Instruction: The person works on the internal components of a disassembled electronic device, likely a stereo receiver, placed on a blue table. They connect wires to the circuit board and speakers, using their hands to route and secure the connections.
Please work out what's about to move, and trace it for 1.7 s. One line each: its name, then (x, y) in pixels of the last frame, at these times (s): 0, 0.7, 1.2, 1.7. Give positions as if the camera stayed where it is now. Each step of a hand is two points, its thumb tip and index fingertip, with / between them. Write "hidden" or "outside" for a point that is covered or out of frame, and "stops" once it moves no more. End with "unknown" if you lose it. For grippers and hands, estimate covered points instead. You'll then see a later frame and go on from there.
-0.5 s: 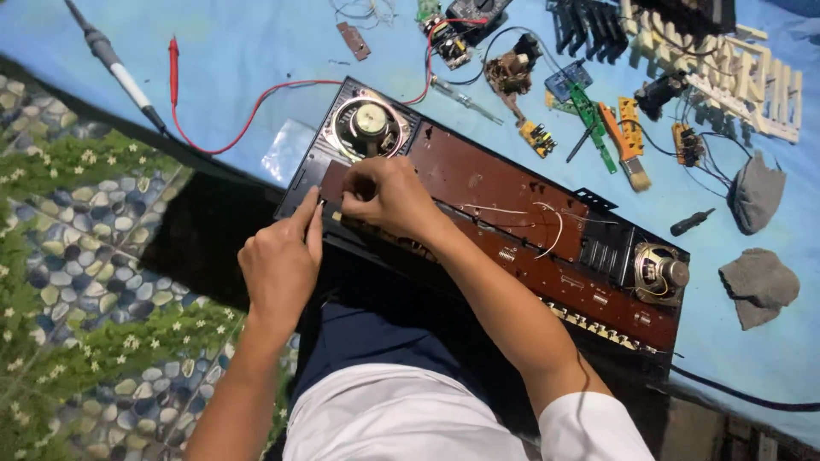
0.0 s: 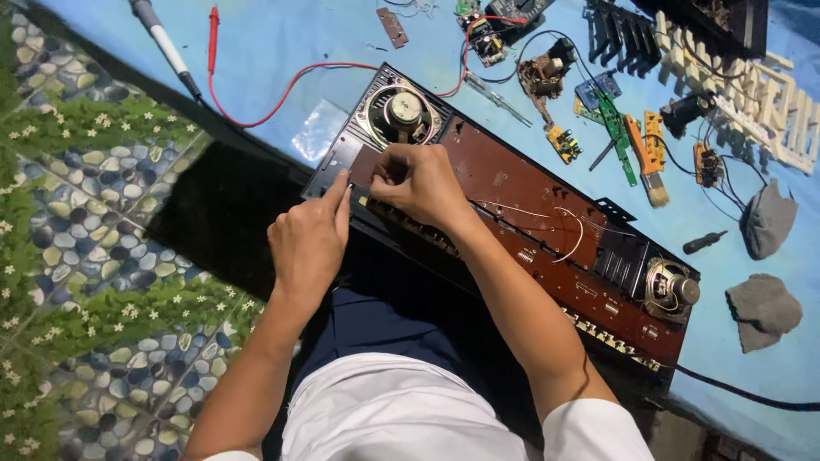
right hand: (373, 174)/(382, 179) (369, 181)/(382, 179) (382, 183)/(368, 165) (379, 180)/(375, 172)

